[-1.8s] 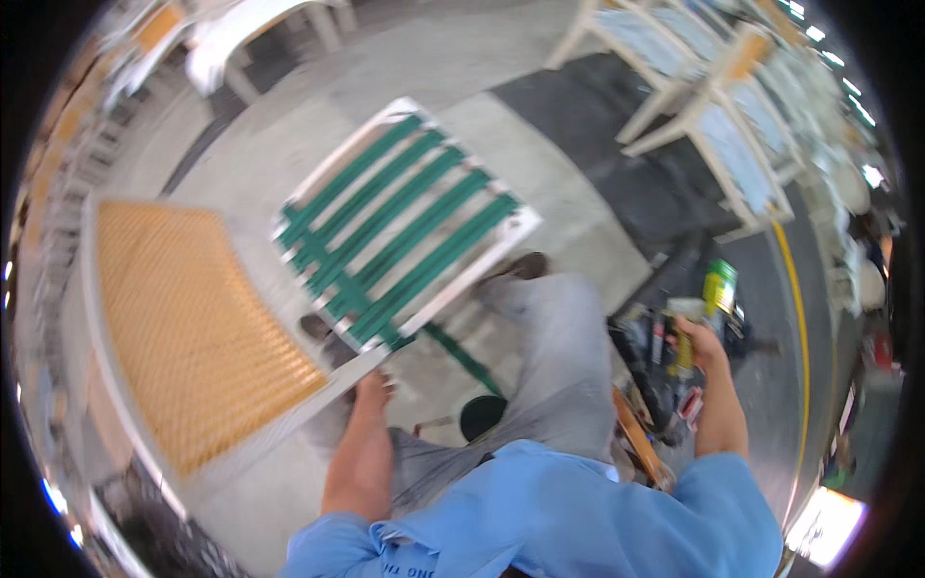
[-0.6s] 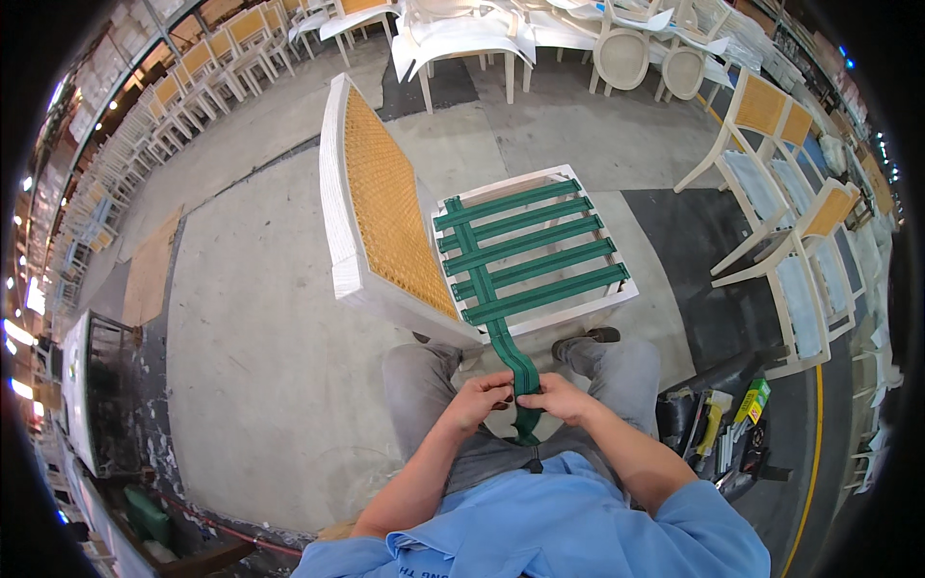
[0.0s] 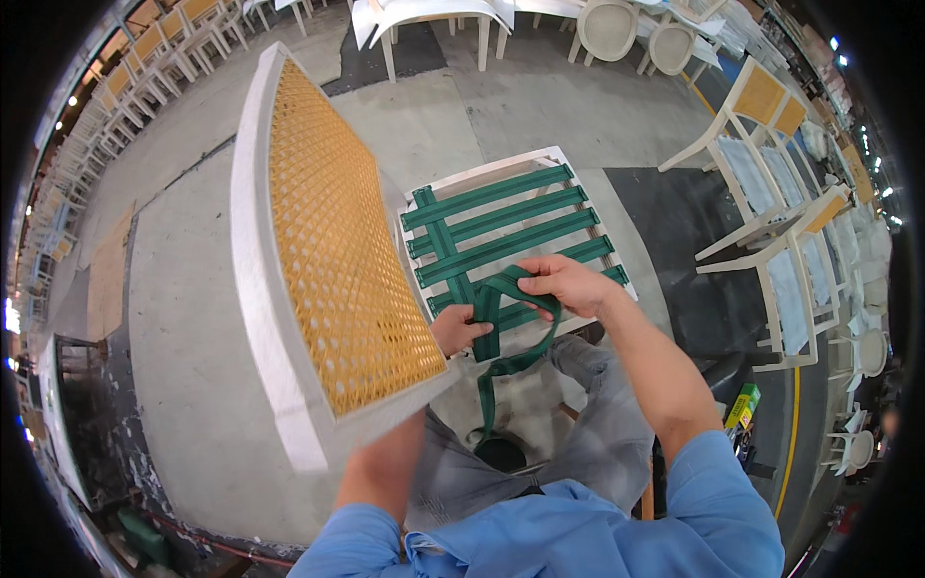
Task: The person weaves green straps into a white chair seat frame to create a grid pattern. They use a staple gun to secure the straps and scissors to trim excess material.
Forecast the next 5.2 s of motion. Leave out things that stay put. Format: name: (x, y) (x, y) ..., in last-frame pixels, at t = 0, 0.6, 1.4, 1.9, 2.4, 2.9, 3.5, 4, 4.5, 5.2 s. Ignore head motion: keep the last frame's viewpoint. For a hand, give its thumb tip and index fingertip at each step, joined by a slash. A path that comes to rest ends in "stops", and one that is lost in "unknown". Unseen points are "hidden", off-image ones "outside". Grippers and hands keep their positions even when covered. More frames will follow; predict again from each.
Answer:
green webbing strap: (513, 286) (510, 296) (523, 290) (524, 293) (558, 298) (564, 303) (559, 303) (545, 297) (539, 299) (528, 296)
yellow pneumatic staple gun: hidden hidden (707, 440) (693, 408) (525, 423) (520, 433) (514, 436) (747, 449) (714, 445) (707, 436)
left hand: (492, 331)/(492, 326) (482, 322)/(468, 321) (484, 311)/(470, 313) (487, 314)/(474, 314) (485, 303)/(480, 301) (483, 303)/(480, 303) (475, 303)/(471, 305) (481, 310)/(469, 314) (462, 304)/(461, 296) (471, 324)/(464, 313)
right hand: (522, 285)/(510, 289) (534, 294)/(539, 267) (698, 439)/(709, 433) (695, 383)/(691, 382) (504, 357)/(510, 358) (499, 361)/(508, 367) (501, 366)/(510, 369) (743, 424)/(740, 420) (712, 421)/(706, 424) (704, 507)/(705, 502)

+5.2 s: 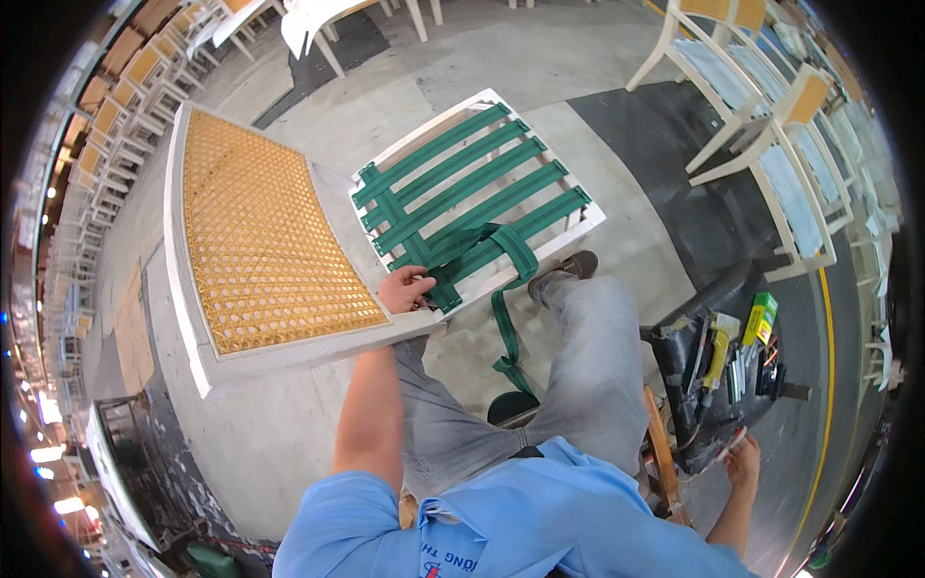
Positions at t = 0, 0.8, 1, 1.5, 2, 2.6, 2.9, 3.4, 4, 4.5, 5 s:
white chair with cane back: (412, 231) (412, 231) (412, 231) (412, 231) (412, 231) (412, 231) (412, 231) (415, 221) (365, 278) (361, 289) (366, 287)
green webbing strap: (488, 238) (479, 256) (473, 261) (469, 259) (458, 276) (451, 280) (462, 285) (504, 327) (531, 344) (533, 328) (529, 342)
red-handled scissors: (733, 445) (495, 283) (488, 284) (483, 290) (693, 342) (727, 430) stops
left hand: (433, 279)/(428, 270) (446, 285)/(447, 285) (448, 287)/(450, 287) (445, 284)/(449, 280) (424, 282)/(439, 279) (418, 280)/(434, 271) (448, 280)/(457, 271) (380, 298)/(397, 290) (313, 375)/(330, 352) (311, 411)/(320, 384) (379, 403)/(384, 387)
right hand: (734, 434)/(736, 427) (521, 296)/(507, 278) (512, 296)/(494, 282) (501, 303)/(485, 288) (671, 351)/(695, 336) (686, 347)/(696, 333) (471, 299)/(476, 272) (505, 310)/(497, 319) (533, 334)/(523, 330) (529, 337)/(524, 325) (527, 352)/(517, 327)

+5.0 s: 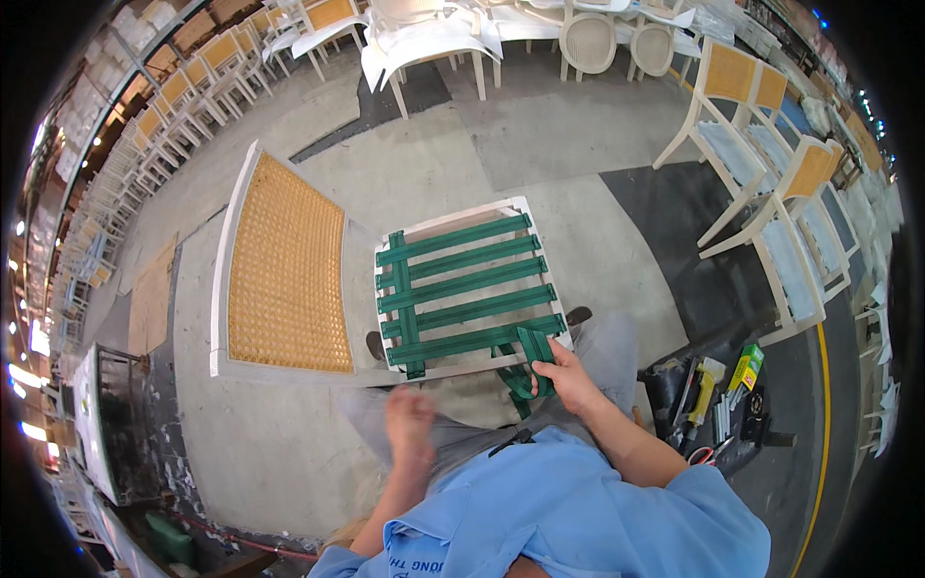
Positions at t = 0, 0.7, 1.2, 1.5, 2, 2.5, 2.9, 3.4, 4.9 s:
green webbing strap: (536, 357) (526, 374) (528, 340) (542, 331) (527, 311) (523, 307) (514, 288) (514, 290) (518, 279)
left hand: (400, 392)/(404, 384) (518, 358)/(523, 348) (524, 344)/(525, 325) (542, 394)/(542, 384) (507, 290)/(515, 292) (499, 290)/(502, 287) (493, 267)/(495, 259) (481, 238)/(482, 237) (489, 210)/(490, 211)
right hand: (534, 364)/(528, 344) (537, 365)/(534, 352) (523, 319)/(531, 327) (542, 294)/(542, 294) (523, 259)/(520, 258) (507, 267)/(513, 271) (505, 240)/(504, 243) (517, 230)/(515, 227) (505, 213)/(505, 211)

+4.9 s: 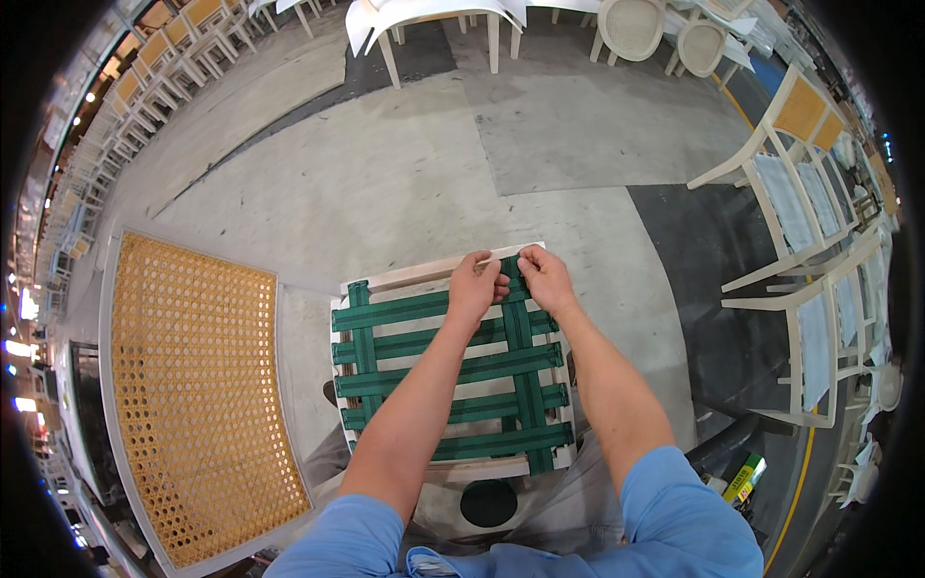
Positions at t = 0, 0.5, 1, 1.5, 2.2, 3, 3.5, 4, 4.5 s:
green webbing strap: (523, 361) (524, 360) (521, 361) (522, 361) (535, 367) (524, 355) (536, 352) (543, 362) (543, 362)
yellow pneumatic staple gun: (703, 500) (703, 500) (703, 500) (703, 500) (703, 500) (702, 497) (662, 341) (538, 265) (534, 263)
left hand: (496, 263)/(496, 259) (503, 259)/(505, 267) (497, 258)/(493, 257) (497, 253)/(491, 254) (514, 282)/(510, 252) (504, 274)/(500, 242) (514, 275)/(507, 243) stops
right hand: (517, 262)/(517, 257) (517, 267)/(515, 259) (546, 254)/(551, 240) (518, 266)/(515, 253) (565, 281)/(567, 267) (692, 502)/(708, 493) (654, 312)/(656, 311) (512, 231)/(525, 243) (509, 235)/(522, 248)

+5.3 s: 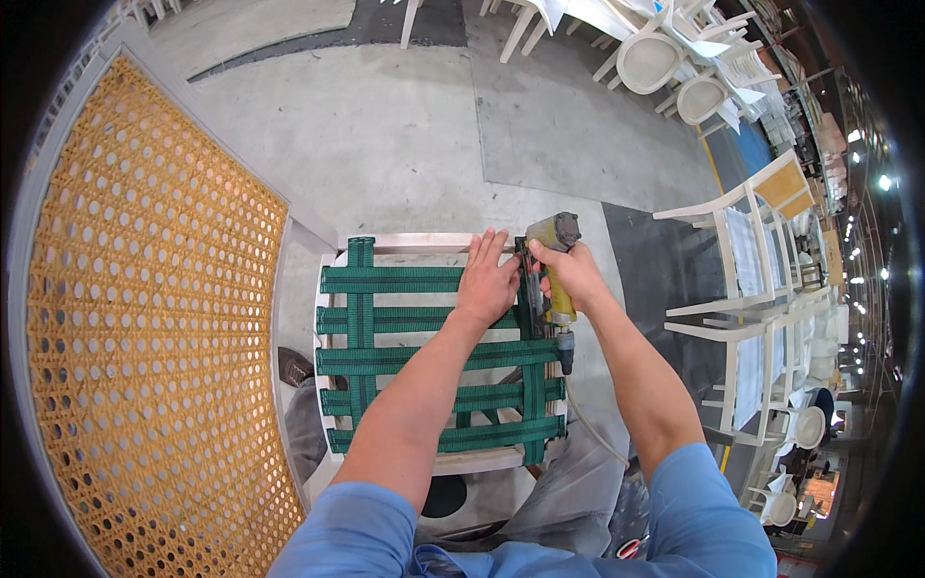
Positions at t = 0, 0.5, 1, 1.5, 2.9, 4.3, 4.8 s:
white chair with cane back: (364, 361) (364, 361) (364, 361) (364, 361) (372, 334) (372, 317) (360, 329)
green webbing strap: (532, 366) (531, 359) (530, 355) (527, 368) (529, 364) (505, 387) (482, 385)
yellow pneumatic staple gun: (554, 272) (563, 272) (698, 375) (665, 500) (647, 500) stops
left hand: (516, 273)/(520, 256) (517, 272)/(520, 254) (516, 271)/(514, 238) (475, 439)/(477, 443) (424, 402)/(427, 400) (505, 464)/(491, 449) (524, 430)/(492, 416)
right hand: (532, 242)/(537, 255) (540, 242)/(546, 256) (687, 355)/(681, 356) (674, 479)/(664, 477) (547, 441)/(551, 423) (500, 422)/(503, 422) (488, 420)/(489, 413)

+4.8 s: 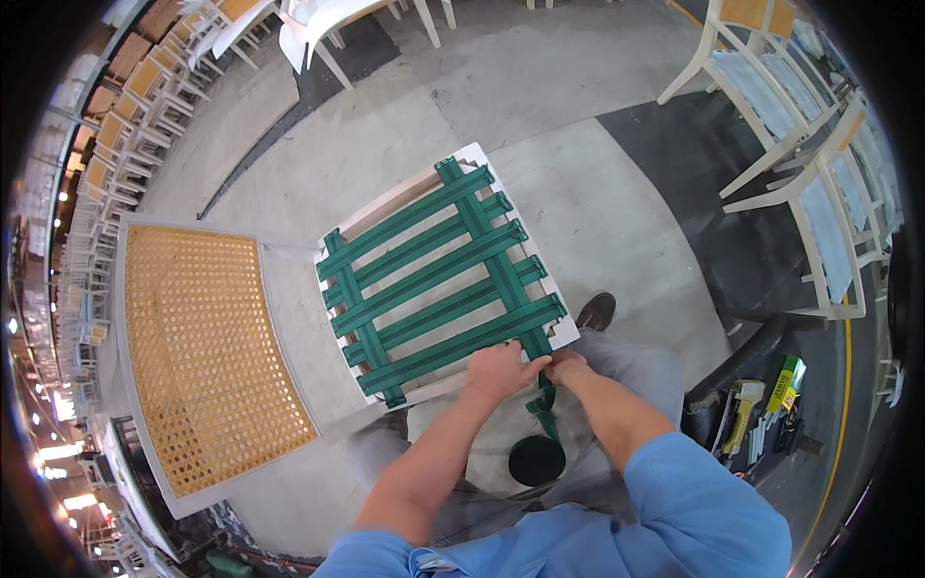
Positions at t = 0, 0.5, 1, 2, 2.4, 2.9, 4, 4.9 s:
white chair with cane back: (364, 311) (366, 306) (364, 305) (368, 308) (369, 306) (385, 294) stops
green webbing strap: (529, 329) (529, 331) (521, 330) (518, 340) (513, 359) (523, 353) (523, 371) (543, 305)
yellow pneumatic staple gun: (740, 413) (740, 413) (740, 413) (740, 413) (740, 413) (740, 413) (740, 413) (744, 441)
left hand: (549, 358)/(516, 352) (547, 352)/(516, 346) (545, 354)/(512, 346) (544, 360)/(513, 350) (541, 363)/(514, 350) (535, 367)/(521, 351) (506, 338)/(526, 332) (530, 296)/(541, 293)
right hand: (543, 363)/(547, 356) (563, 345)/(561, 354) (554, 339)/(548, 329) (548, 328)/(536, 318) (553, 322)/(536, 312) (564, 308)/(550, 296) (553, 324)/(536, 319) (737, 449)/(740, 449)

